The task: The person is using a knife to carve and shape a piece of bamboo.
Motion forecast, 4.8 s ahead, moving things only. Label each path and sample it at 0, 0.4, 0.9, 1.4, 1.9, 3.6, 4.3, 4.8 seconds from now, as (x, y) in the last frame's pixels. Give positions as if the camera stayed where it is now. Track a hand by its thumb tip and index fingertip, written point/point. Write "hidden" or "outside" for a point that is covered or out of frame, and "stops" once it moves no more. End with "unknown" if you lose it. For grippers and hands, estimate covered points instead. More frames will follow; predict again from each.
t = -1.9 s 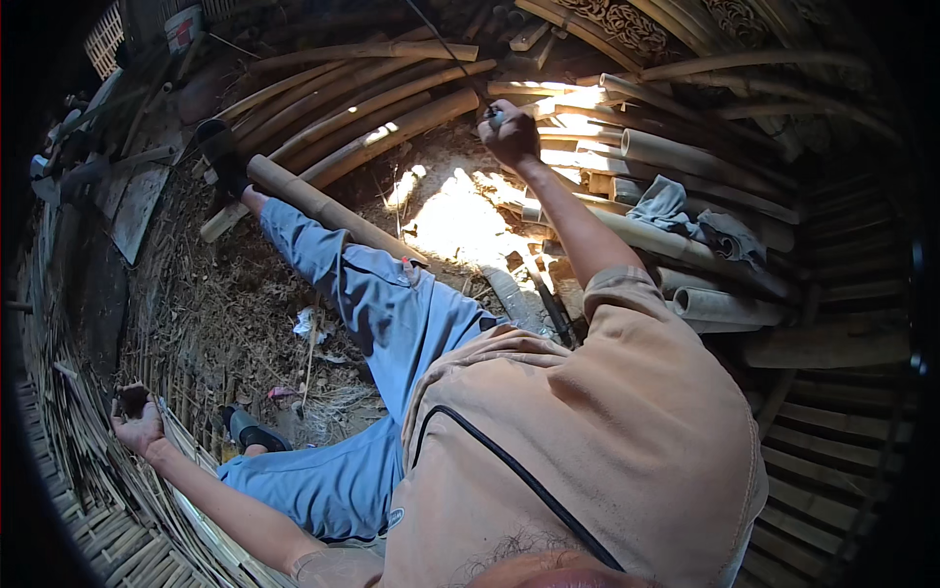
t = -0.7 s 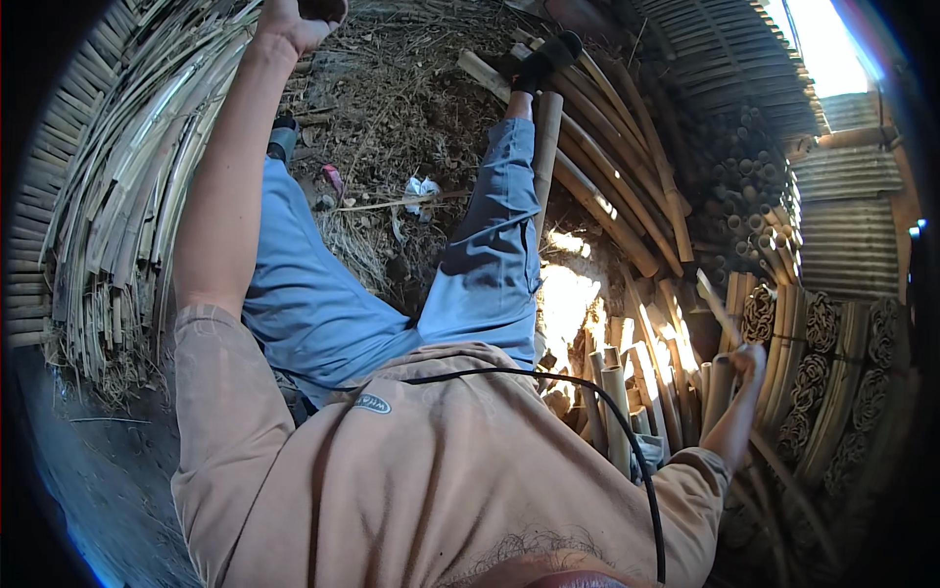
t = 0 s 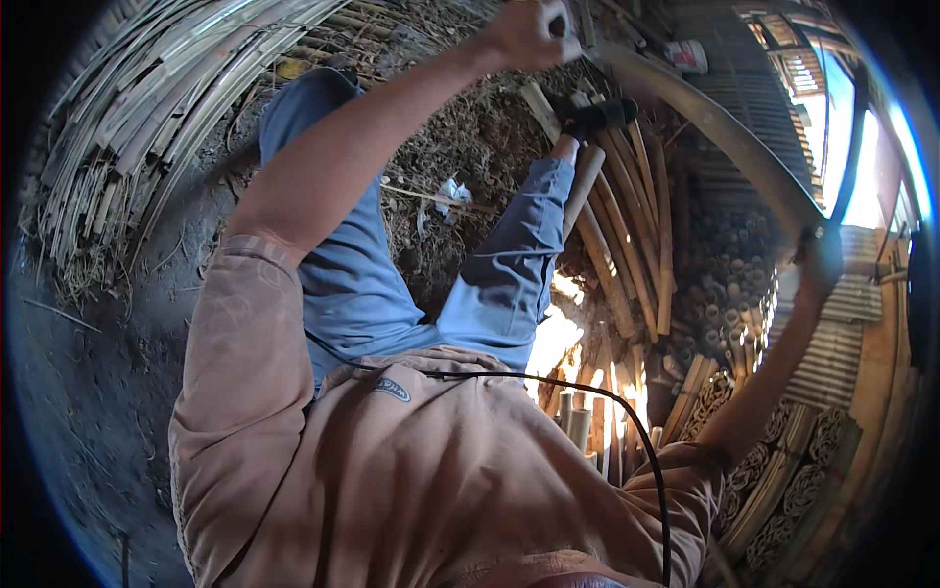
long knife with pale handle: (850, 169) (667, 63) outside (611, 5) hidden hidden hidden hidden
long bamboo tube with middle node: (727, 135) (613, 99) (607, 68) (588, 52) (533, 49) (474, 53) (498, 46) hidden
short pale bamboo tube: hidden hidden hidden hidden (220, 554) (220, 554) (220, 554) (192, 495)
left hand: (571, 46)/(564, 34) (594, 130)/(612, 63) (590, 104)/(601, 45) (581, 92)/(578, 30) (390, 69)/(366, 39) (322, 464)/(297, 459) (300, 433)/(267, 439) (183, 412)/(165, 419)
right hand: (813, 234)/(822, 219) (651, 102)/(658, 85) (644, 67)/(668, 47) (619, 51)/(645, 33) (634, 5)/outside outside outside unknown

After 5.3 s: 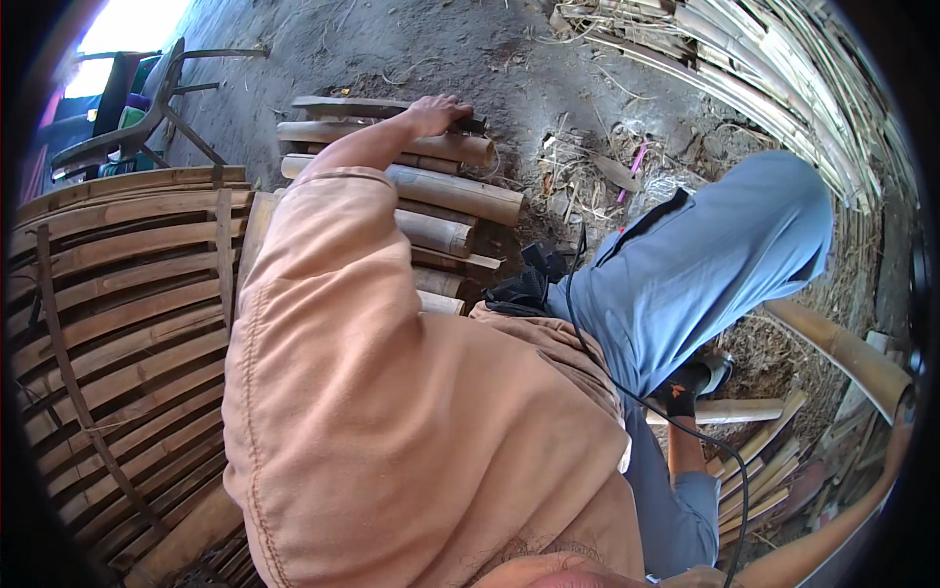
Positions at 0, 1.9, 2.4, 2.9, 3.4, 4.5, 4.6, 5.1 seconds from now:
long bamboo tube with middle node: hidden (824, 390) (813, 406) (818, 394) (816, 409) (842, 365) (838, 376) (856, 359)
short pale bamboo tube: (389, 138) (385, 164) (375, 164) stops
left hand: (459, 125)/(475, 111) (391, 157)/(385, 157) (439, 155)/(426, 141) (555, 171)/(548, 146) (547, 143)/(538, 125) (545, 148)/(536, 133) (542, 151)/(532, 134) (532, 144)/(519, 128)

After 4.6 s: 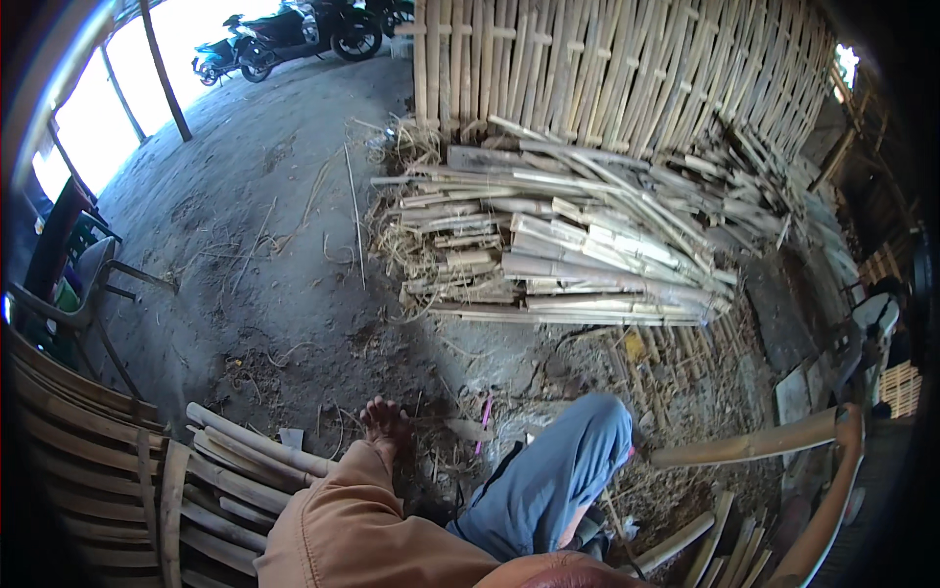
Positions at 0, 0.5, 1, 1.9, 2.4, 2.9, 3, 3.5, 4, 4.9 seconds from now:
long knife with pale handle: hidden hidden hidden hidden hidden hidden (803, 474) (750, 467) (722, 510) (639, 519)
long bamboo tube with middle node: (749, 445) (758, 422) (726, 445) (762, 522) (724, 519) (744, 528) (746, 534) (716, 517) (637, 439) (630, 462)
left hand: (403, 419)/(391, 406) (394, 413)/(380, 402) (470, 456)/(466, 436) (576, 488)/(566, 472) (558, 522)/(541, 501) (527, 585)/(517, 561) (525, 586)/(515, 565) (715, 526)/(732, 475) (604, 409)/(593, 376) (591, 414)/(601, 394)
right hand: (843, 419)/(848, 400) (837, 470)/(848, 447) (768, 545)/(783, 523) (809, 528)/(816, 511) (807, 531)/(811, 520) (798, 525)/(803, 510) (795, 538)/(801, 521) (744, 502)/(756, 491) (705, 542)/(709, 539) (618, 535)/(623, 538)

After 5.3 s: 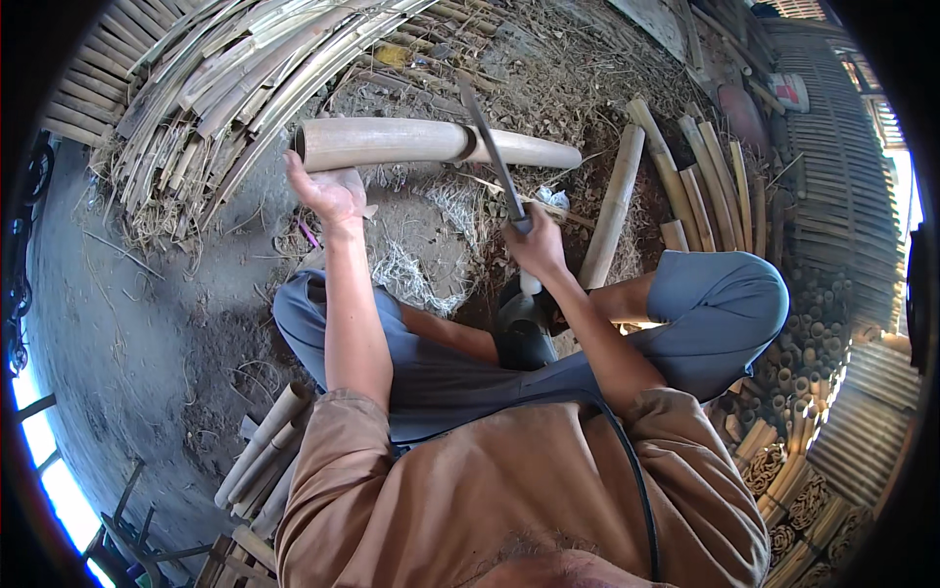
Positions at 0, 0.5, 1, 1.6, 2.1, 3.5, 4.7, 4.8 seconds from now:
long knife with pale handle: (501, 173) (476, 169) (453, 176) (423, 208) (454, 211) (542, 202) (474, 223) (445, 218)
long bamboo tube with middle node: (445, 143) (441, 145) (429, 149) (432, 155) (435, 168) (436, 167) (436, 166) (427, 170)
left hand: (297, 150)/(315, 122) (301, 142)/(309, 121) (296, 154)/(301, 135) (287, 172)/(294, 167) (293, 194)/(297, 185) (294, 184)/(301, 182) (298, 185)/(306, 181) (295, 192)/(304, 188)
right hand: (511, 228)/(521, 221) (478, 214)/(483, 217) (463, 223)/(471, 224) (452, 258)/(467, 239) (472, 260)/(485, 245) (519, 240)/(529, 233) (485, 274)/(494, 260) (476, 277)/(483, 263)

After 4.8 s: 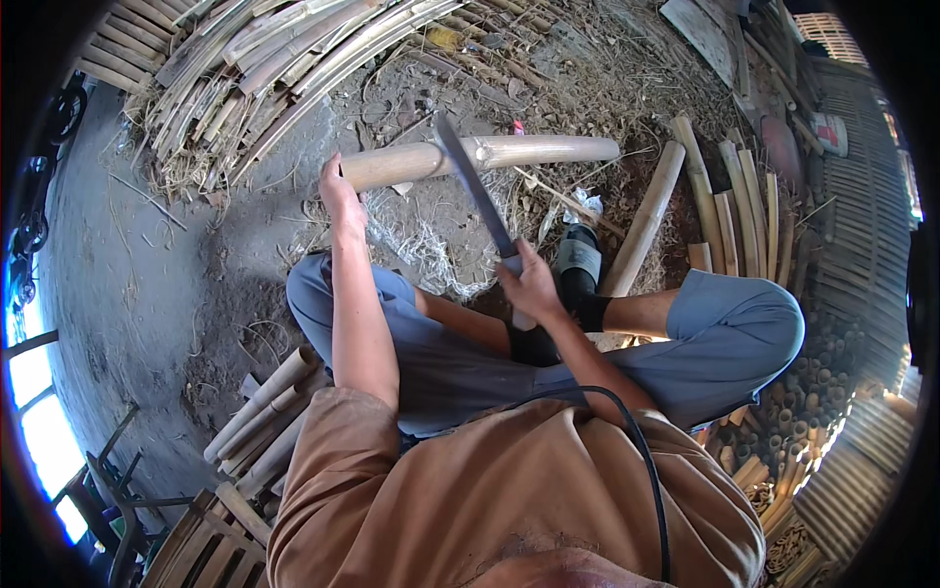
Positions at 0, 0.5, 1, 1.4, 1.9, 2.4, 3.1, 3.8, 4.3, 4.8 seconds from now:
long knife with pale handle: (483, 203) (437, 221) (428, 221) (524, 190) (508, 187) (505, 189) (581, 196) (492, 176) (516, 179) (492, 181)
long bamboo tube with middle node: (473, 153) (479, 154) (480, 154) (496, 146) (484, 148) (480, 148) (491, 148) (475, 152) (481, 152) (486, 151)
right hand: (505, 266)/(514, 254) (475, 276)/(480, 257) (469, 275)/(476, 254) (528, 239)/(536, 230) (513, 242)/(524, 228) (507, 248)/(514, 234) (551, 216)/(562, 217) (497, 233)/(503, 221) (516, 229)/(522, 218) (498, 233)/(500, 224)

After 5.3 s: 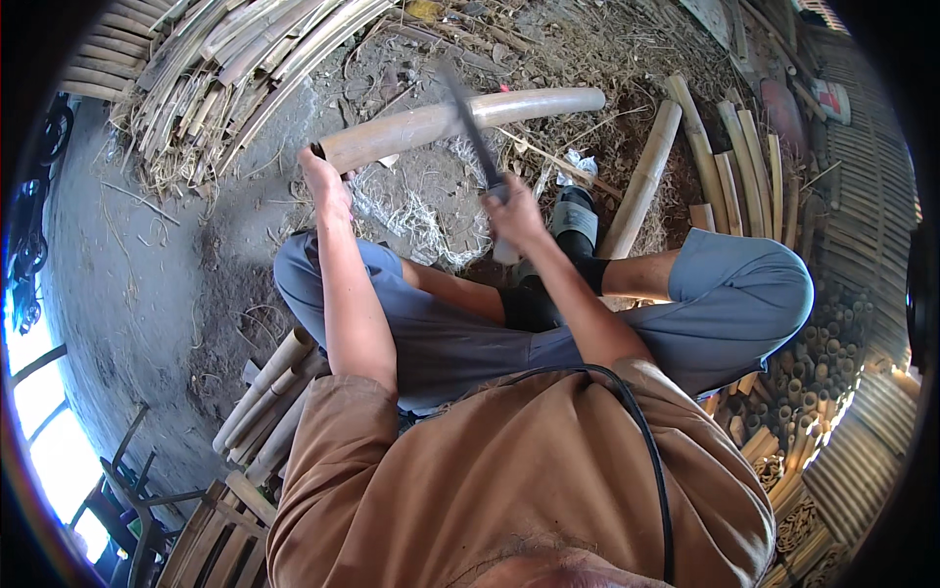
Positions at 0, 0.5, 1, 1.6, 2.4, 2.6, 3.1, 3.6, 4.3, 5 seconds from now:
long knife with pale handle: (480, 150) (490, 145) (519, 137) (543, 148) (525, 143) (491, 146) (439, 158) (447, 160) (543, 145) (502, 145)
right hand: (487, 201)/(493, 190) (494, 199)/(503, 187) (514, 193)/(523, 178) (523, 190)/(530, 182) (527, 190)/(536, 182) (501, 198)/(512, 187) (474, 210)/(480, 197) (483, 215)/(490, 196) (525, 188)/(535, 179) (515, 197)/(524, 181)

